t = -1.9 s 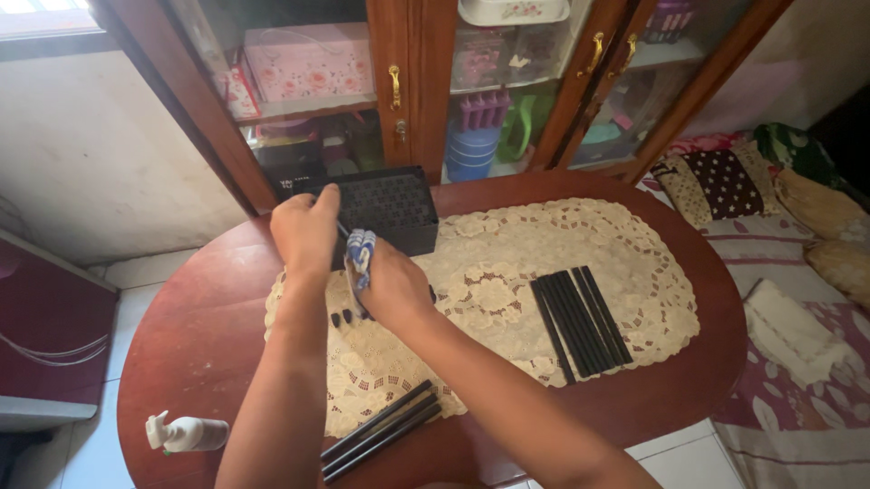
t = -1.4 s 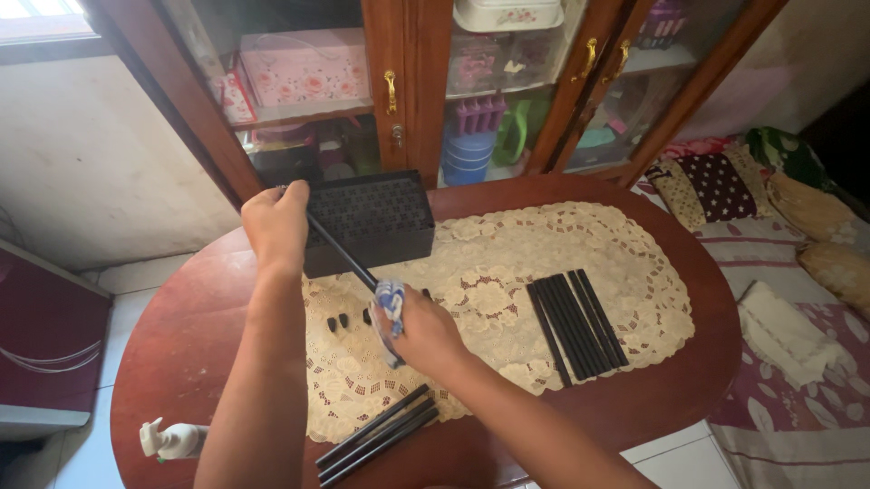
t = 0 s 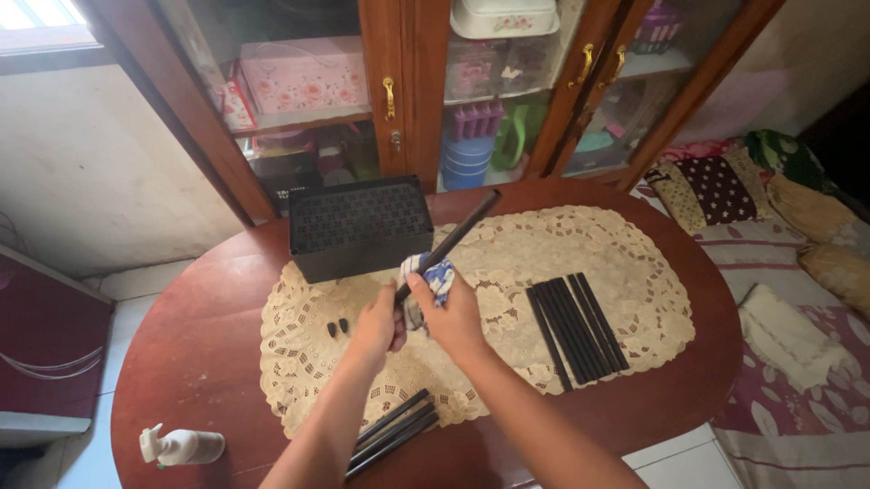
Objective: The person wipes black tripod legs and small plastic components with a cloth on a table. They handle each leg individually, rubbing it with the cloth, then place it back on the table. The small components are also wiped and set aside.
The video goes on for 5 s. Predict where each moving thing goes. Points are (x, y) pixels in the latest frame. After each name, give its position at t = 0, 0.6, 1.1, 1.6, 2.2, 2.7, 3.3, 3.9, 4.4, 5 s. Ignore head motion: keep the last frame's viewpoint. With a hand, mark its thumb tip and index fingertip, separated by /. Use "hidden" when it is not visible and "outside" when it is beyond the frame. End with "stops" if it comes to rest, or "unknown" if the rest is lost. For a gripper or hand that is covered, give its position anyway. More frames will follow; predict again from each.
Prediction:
blue and white checked cloth: (427, 283) (413, 317) (419, 290) (378, 274) (384, 306) (401, 332) (418, 360) (431, 260) (360, 243) (376, 310)
black tripod leg tube: (444, 247) (399, 282) (387, 293) (393, 283) (363, 261) (356, 261) (356, 268) (364, 275) (371, 267) (344, 264)
left hand: (389, 279)/(395, 311) (409, 212)/(394, 230) (381, 212)/(362, 237) (375, 200)/(359, 226) (324, 184)/(319, 219) (311, 184)/(320, 217) (307, 188)/(319, 212) (314, 185)/(328, 217) (337, 180)/(340, 215) (299, 176)/(308, 215)
right hand: (413, 278)/(418, 269) (391, 315)/(397, 306) (413, 279)/(408, 284) (369, 259)/(368, 247) (368, 290)/(375, 289) (385, 316)/(392, 313) (406, 348)/(411, 342) (429, 246)/(429, 240) (353, 252)/(357, 228) (368, 304)/(372, 296)

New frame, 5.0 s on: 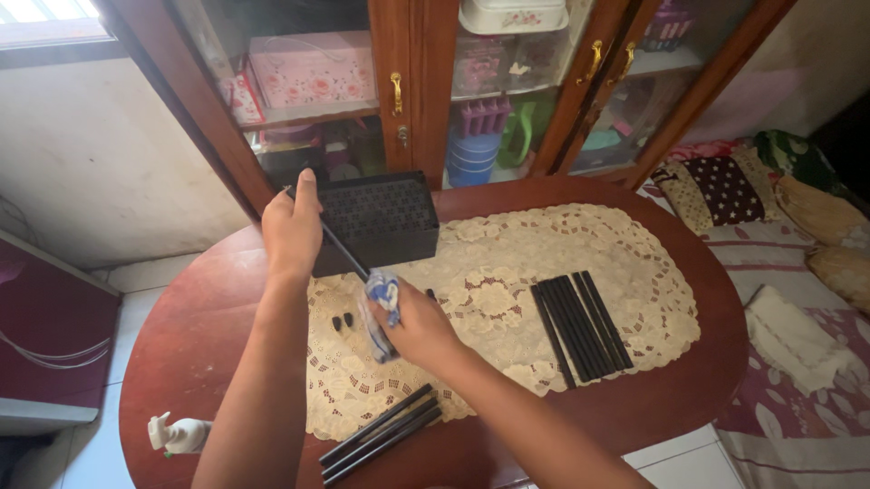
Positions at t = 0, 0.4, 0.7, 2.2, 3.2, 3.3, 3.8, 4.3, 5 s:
blue and white checked cloth: (382, 307) (400, 335) (407, 351) (368, 249) (400, 323) (402, 328) (415, 342) (448, 370) (479, 382)
black tripod leg tube: (351, 261) (349, 264) (352, 267) (383, 277) (359, 264) (359, 264) (359, 264) (356, 268) (430, 323)
left hand: (307, 172)/(316, 212) (300, 173)/(310, 211) (304, 179)/(318, 211) (356, 190)/(345, 210) (318, 173)/(321, 190) (315, 172)/(321, 196) (316, 172)/(318, 191) (314, 185)/(318, 206) (392, 250)/(390, 272)
right hand: (373, 301)/(377, 293) (394, 330)/(398, 319) (399, 342)/(399, 340) (359, 262)/(362, 234) (394, 320)/(401, 304) (397, 324)/(403, 307) (409, 340)/(413, 326) (431, 367)/(445, 356) (468, 371)/(478, 361)

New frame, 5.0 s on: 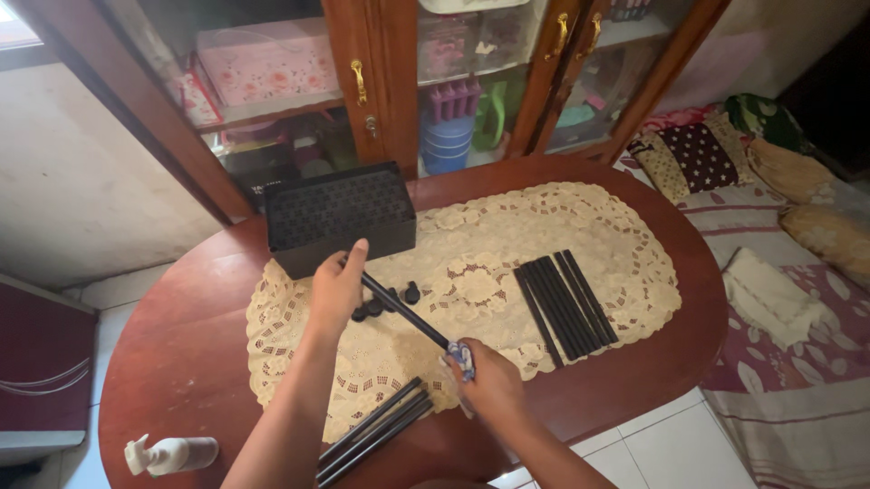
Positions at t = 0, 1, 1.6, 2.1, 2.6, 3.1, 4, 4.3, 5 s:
blue and white checked cloth: (459, 367) (546, 377) (547, 376) (548, 372) (546, 378) (477, 298) (382, 215) (373, 218) (381, 291)
black tripod leg tube: (406, 312) (524, 315) (533, 315) (531, 314) (529, 316) stops
black tripod leg tube: (370, 418) (370, 418) (371, 414) (369, 397) (355, 369) (368, 299) (400, 261) (397, 256) (347, 231)
left hand: (361, 242)/(363, 264) (323, 446)/(316, 443) (321, 466)/(320, 435) (324, 425)/(319, 416) (321, 344)/(319, 344) (347, 227)/(346, 227) (375, 155)/(359, 180) (366, 151)/(354, 186) (317, 140)/(307, 176)
right hand: (448, 357)/(458, 346) (541, 361)/(558, 363) (546, 362)/(563, 365) (550, 357)/(569, 364) (543, 359)/(569, 368) (493, 279)/(486, 278) (374, 200)/(374, 189) (361, 203)/(369, 196) (370, 275)/(378, 273)

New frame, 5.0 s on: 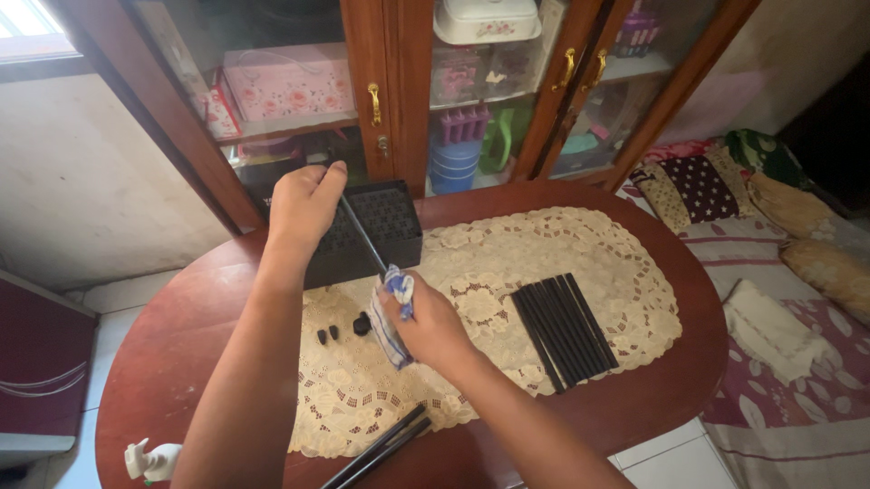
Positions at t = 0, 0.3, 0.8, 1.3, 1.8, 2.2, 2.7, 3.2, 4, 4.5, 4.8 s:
blue and white checked cloth: (394, 310) (401, 329) (407, 358) (432, 397) (425, 275) (369, 250) (365, 297) (394, 338) (431, 396) (439, 271) (390, 246)
black tripod leg tube: (371, 251) (367, 255) (366, 271) (356, 287) (380, 302) (399, 280) (358, 266) (357, 269) (361, 284) (406, 297) (419, 286)
left hand: (340, 163)/(328, 196) (330, 165)/(323, 200) (334, 185)/(327, 214) (318, 186)/(312, 221) (365, 202)/(349, 235) (364, 177)/(354, 210) (326, 175)/(320, 202) (324, 181)/(318, 211) (323, 184)/(313, 214) (370, 200)/(357, 225) (379, 188)/(363, 220)
right hand: (384, 294)/(392, 292) (392, 314)/(400, 305) (396, 341)/(401, 346) (414, 379)/(417, 368) (432, 248)/(422, 250) (361, 231)/(360, 227) (357, 281)/(362, 279) (387, 323)/(391, 315) (418, 374)/(420, 369) (434, 262)/(437, 256) (375, 253)/(388, 226)

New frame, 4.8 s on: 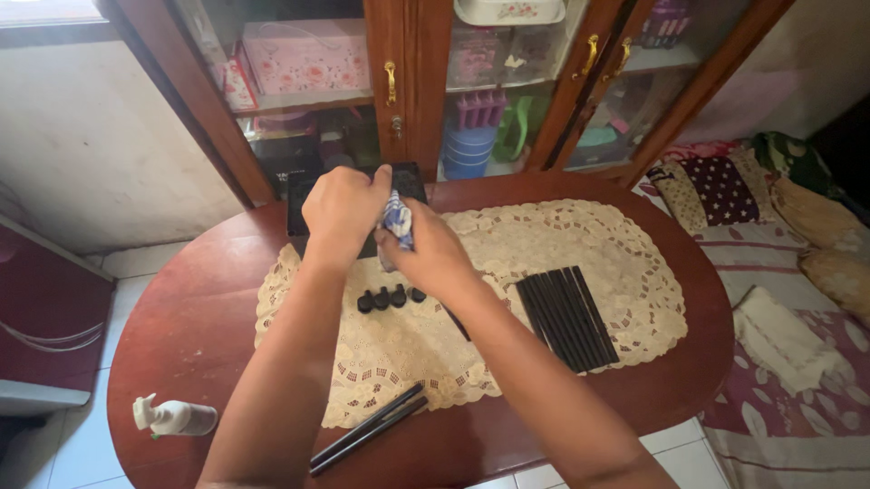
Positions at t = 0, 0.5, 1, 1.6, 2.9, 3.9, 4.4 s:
blue and white checked cloth: (394, 225) (372, 252) (376, 276) (397, 317) (421, 297) (404, 304) (392, 317)
black tripod leg tube: (421, 268) (406, 277) (381, 256) (361, 245) (394, 253) (391, 302) (378, 315)
left hand: (387, 167)/(370, 199) (375, 176)/(357, 206) (354, 165)/(341, 199) (331, 155)/(318, 188) (328, 249)/(339, 270) (368, 227)/(365, 237) (360, 224)/(349, 244)
right hand: (379, 231)/(394, 206) (361, 234)/(358, 229) (364, 258)/(367, 259) (386, 300)/(391, 296) (415, 294)/(424, 279) (383, 308)/(391, 297) (375, 317)/(383, 308)

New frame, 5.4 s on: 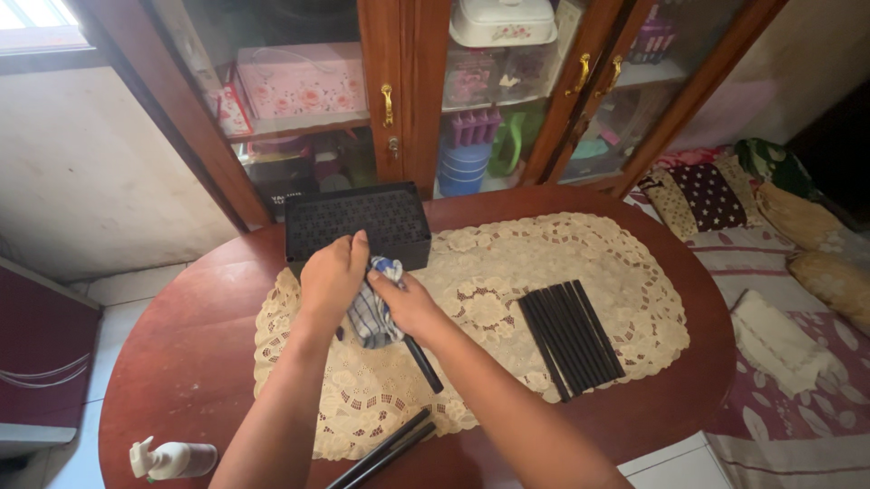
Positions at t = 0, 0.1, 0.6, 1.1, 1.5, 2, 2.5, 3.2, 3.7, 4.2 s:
blue and white checked cloth: (377, 299) (373, 302) (381, 319) (400, 344) (414, 353) (448, 333) (393, 247) (366, 277) (389, 317) (408, 347)
black tripod leg tube: (398, 323) (394, 317) (362, 280) (354, 275) (352, 274) (347, 279) (401, 299) (379, 285) (363, 274) (351, 272)
left hand: (361, 236)/(355, 256) (352, 230)/(349, 249) (309, 199)/(310, 219) (297, 192)/(299, 217) (295, 194)/(295, 216) (295, 197)/(297, 219) (365, 215)/(356, 238) (344, 210)/(335, 241) (313, 197)/(309, 235) (300, 191)/(295, 223)
right hand: (373, 272)/(365, 279) (371, 276)/(364, 287) (370, 296)/(374, 302) (389, 322)/(392, 330) (402, 336)/(406, 336) (441, 310)/(444, 315) (386, 240)/(383, 234) (360, 270)/(367, 258) (379, 307)/(388, 298) (397, 336)/(402, 333)

